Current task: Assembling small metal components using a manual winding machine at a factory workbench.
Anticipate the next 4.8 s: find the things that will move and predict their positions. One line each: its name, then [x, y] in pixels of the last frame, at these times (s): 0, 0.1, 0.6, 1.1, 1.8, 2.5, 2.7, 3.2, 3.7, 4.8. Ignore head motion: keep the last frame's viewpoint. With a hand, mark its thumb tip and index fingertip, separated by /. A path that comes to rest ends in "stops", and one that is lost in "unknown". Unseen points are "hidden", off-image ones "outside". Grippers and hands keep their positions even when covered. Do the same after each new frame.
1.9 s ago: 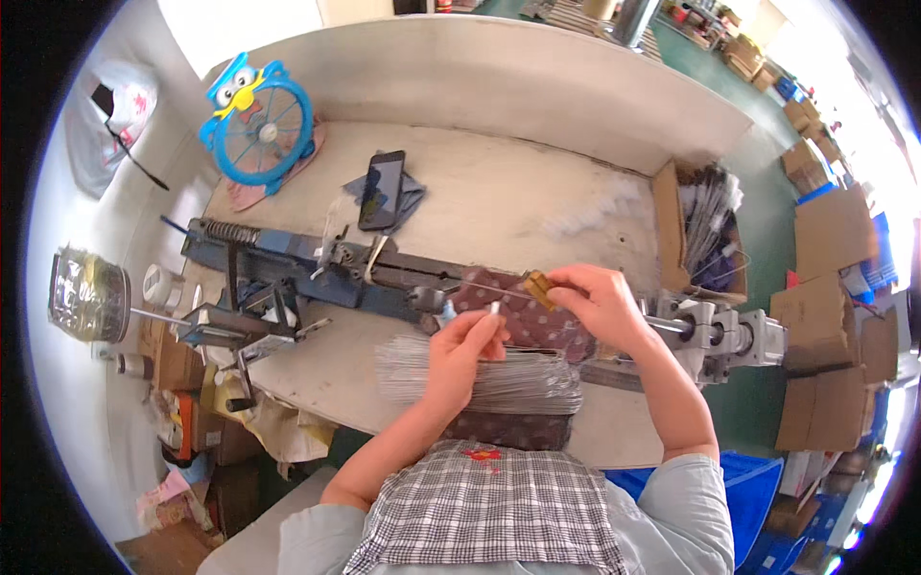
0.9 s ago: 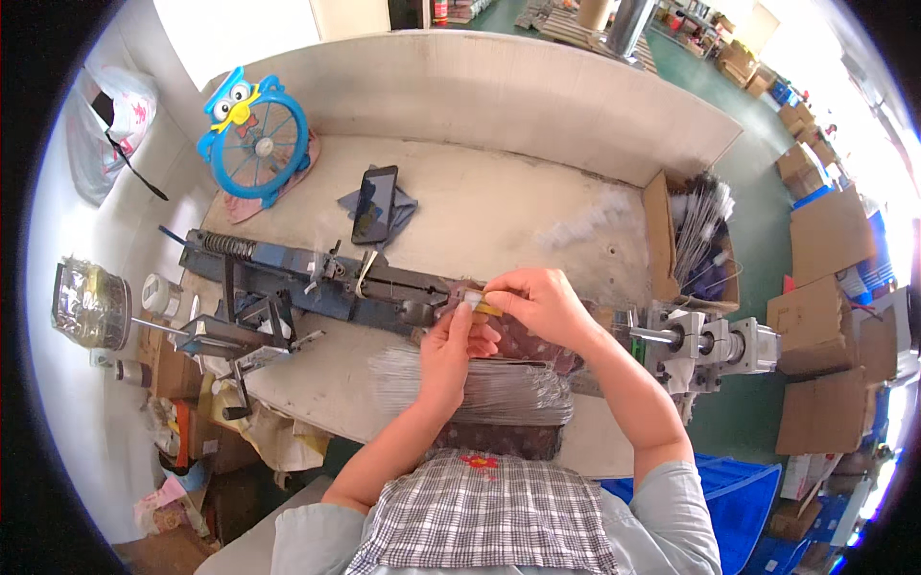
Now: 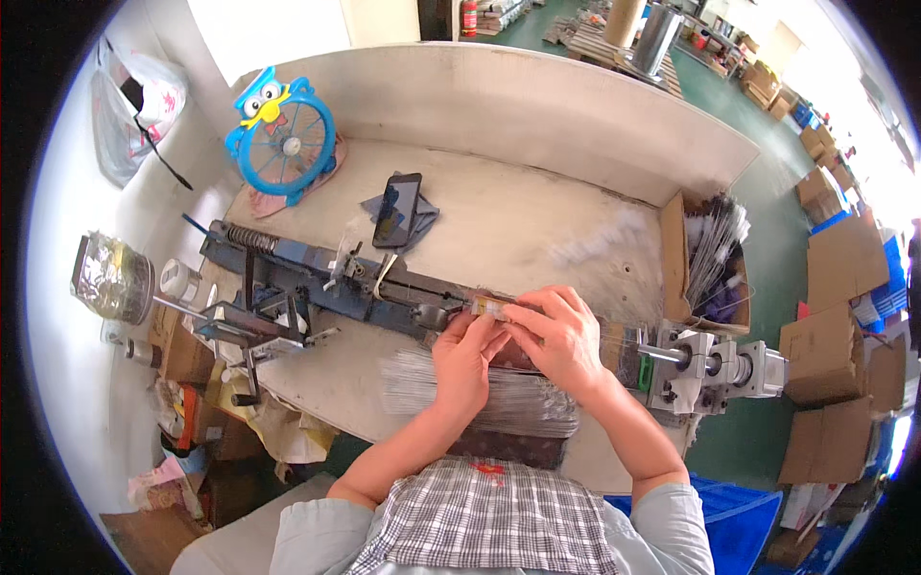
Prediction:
small brass clip tool: [479, 303] [478, 304] hidden hidden hidden [486, 305] [487, 320] stops
white bristle tuft: [492, 309] [488, 308] [472, 309] [474, 309] [478, 309] [490, 318] [499, 312] [499, 312] [499, 312] [507, 316]
left hand: [481, 316]/[487, 308] [483, 316]/[488, 308] [467, 315]/[479, 311] [471, 316]/[484, 309] [477, 315]/[484, 308] [439, 312]/[485, 310] [446, 316]/[482, 308] [250, 376]/[262, 376] [340, 366]/[351, 363] [602, 331]/[608, 318]
right hand: [512, 327]/[509, 311] [509, 327]/[505, 309] [497, 325]/[492, 306] [495, 323]/[491, 303] [501, 324]/[500, 305] [530, 337]/[532, 329] [543, 336]/[541, 326] [551, 381]/[550, 381] [578, 389]/[570, 378] [643, 315]/[640, 305]

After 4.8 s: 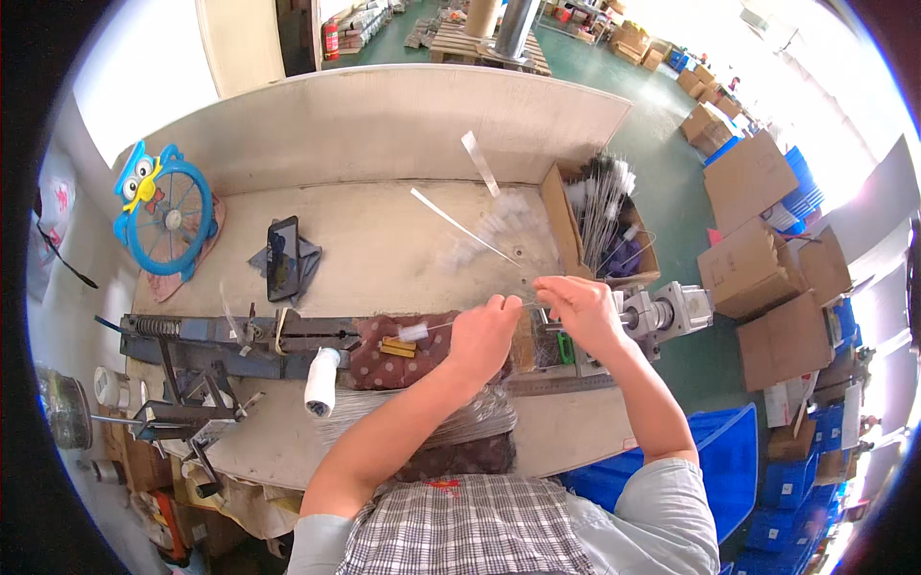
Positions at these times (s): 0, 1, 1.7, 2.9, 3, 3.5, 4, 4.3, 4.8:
small brass clip tool: [399, 346] [399, 346] [399, 346] [440, 330] [442, 324] [452, 338] [394, 328] [407, 324] hidden
white lever handle: [321, 381] [321, 381] [382, 381] [355, 379] stops
white bristle tuft: hidden hidden hidden [332, 393] [395, 356] [390, 329] [385, 329] [390, 327] [376, 332]
thin metal wire: [468, 233] [491, 328] [422, 329] stops
left hand: [510, 319]/[513, 305] [376, 396]/[377, 386] [386, 365]/[387, 370] [325, 401]/[332, 404] [386, 372]/[396, 374] [402, 340]/[412, 338] [381, 336]/[397, 345] [355, 335]/[395, 327] [373, 343]/[383, 336]
right hand: [545, 294]/[538, 285] [382, 340]/[381, 334] [428, 353]/[419, 345] [456, 332]/[450, 321] [462, 324]/[456, 312] [469, 335]/[466, 323] [405, 327]/[404, 324] [405, 333]/[402, 316] [403, 346]/[393, 330]

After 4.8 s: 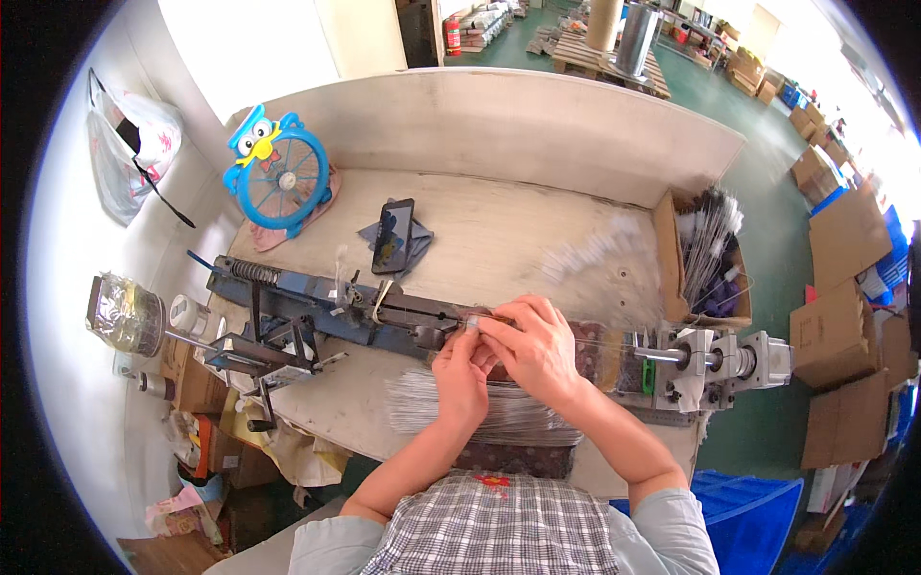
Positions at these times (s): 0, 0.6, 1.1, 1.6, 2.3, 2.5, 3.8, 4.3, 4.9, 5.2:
small brass clip tool: hidden hidden hidden [482, 316] [490, 318] [492, 322] [489, 343] stops
white lever handle: [446, 357] [446, 357] [446, 357] [446, 357] [446, 357] [446, 357] [446, 357] [407, 351] [458, 364] [458, 364]
white bristle tuft: [473, 322] [480, 325] [477, 324] [479, 326] [485, 328] [485, 330] [506, 330] [506, 330] [504, 343] hidden
thin metal wire: [517, 331] [517, 331] [517, 331] [517, 331] [517, 331] [517, 331] [517, 331] [517, 331] [535, 339] hidden
thin metal wire: hidden hidden hidden hidden hidden hidden hidden [575, 390] [600, 214] [567, 315]
left hand: [469, 331]/[480, 327] [477, 332]/[484, 325] [482, 333]/[488, 327] [484, 334]/[487, 326] [475, 328]/[489, 321] [436, 327]/[485, 319] [355, 386]/[367, 378] [403, 337]/[443, 356] [608, 337]/[609, 329] [600, 347]/[603, 333]
right hand: [497, 340]/[491, 323] [504, 340]/[500, 323] [504, 339]/[500, 323] [508, 341]/[504, 324] [522, 340]/[522, 323] [531, 349]/[530, 339] [577, 395]/[580, 391] [634, 402]/[625, 388] [656, 322]/[648, 304] [622, 339]/[622, 333]

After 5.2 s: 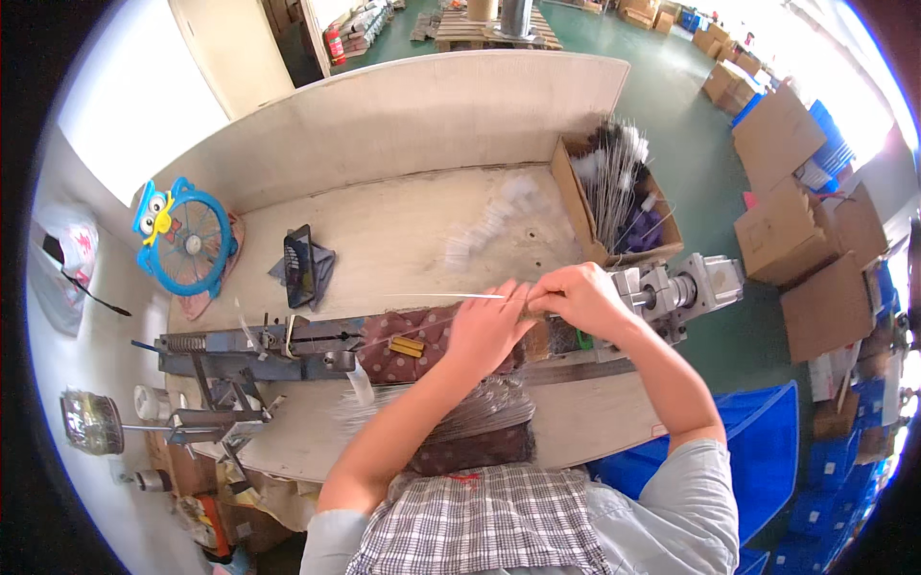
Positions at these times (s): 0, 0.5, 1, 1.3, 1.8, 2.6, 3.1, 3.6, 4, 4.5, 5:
white lever handle: [360, 384] [360, 384] [387, 380] [381, 378] stops
thin metal wire: [472, 296] [472, 328] [477, 321] [435, 330] stops
bunch of white-tipped wire brushes: [489, 223] [489, 223] [489, 223] [480, 237] [503, 226] [542, 183] [524, 183] [518, 186] [523, 185] [517, 191] [517, 191]
left hand: [518, 317]/[517, 302] [324, 380]/[351, 389] [394, 367]/[393, 380] [401, 371]/[394, 371] [349, 414]/[339, 403] [348, 428]/[338, 416] [340, 428]/[331, 416] [340, 425]/[331, 411] [339, 428]/[330, 414] [306, 421]/[306, 414] [275, 415]/[286, 414]
right hand: [534, 304]/[533, 298] [380, 341]/[377, 339] [379, 335]/[378, 329] [474, 256]/[482, 248] [524, 274]/[528, 261] [566, 214]/[569, 217] [546, 202]/[545, 191] [557, 204]/[558, 203] [545, 226]/[544, 223] [560, 219]/[572, 216] [431, 373]/[421, 360]

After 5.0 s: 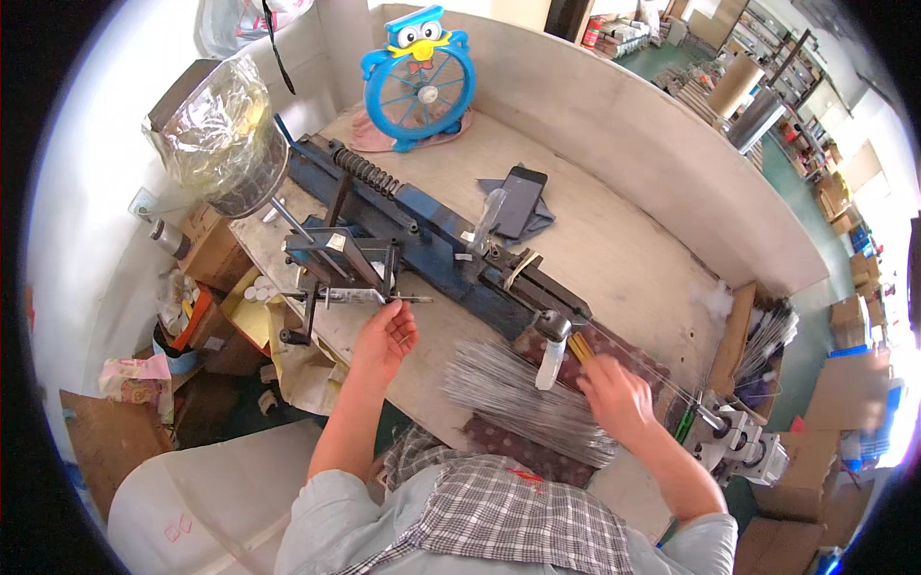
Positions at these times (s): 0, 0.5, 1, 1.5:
small brass clip tool: [581, 349] [591, 388] [652, 366] [639, 346]
white bristle tuft: hidden hidden [629, 355] [591, 325]
left hand: [393, 302]/[402, 308] [530, 380]/[533, 384] [622, 365]/[626, 366] [588, 337]/[592, 340]
right hand: [585, 384]/[590, 370] [603, 395]/[604, 383] [658, 376]/[657, 366] [648, 359]/[651, 351]

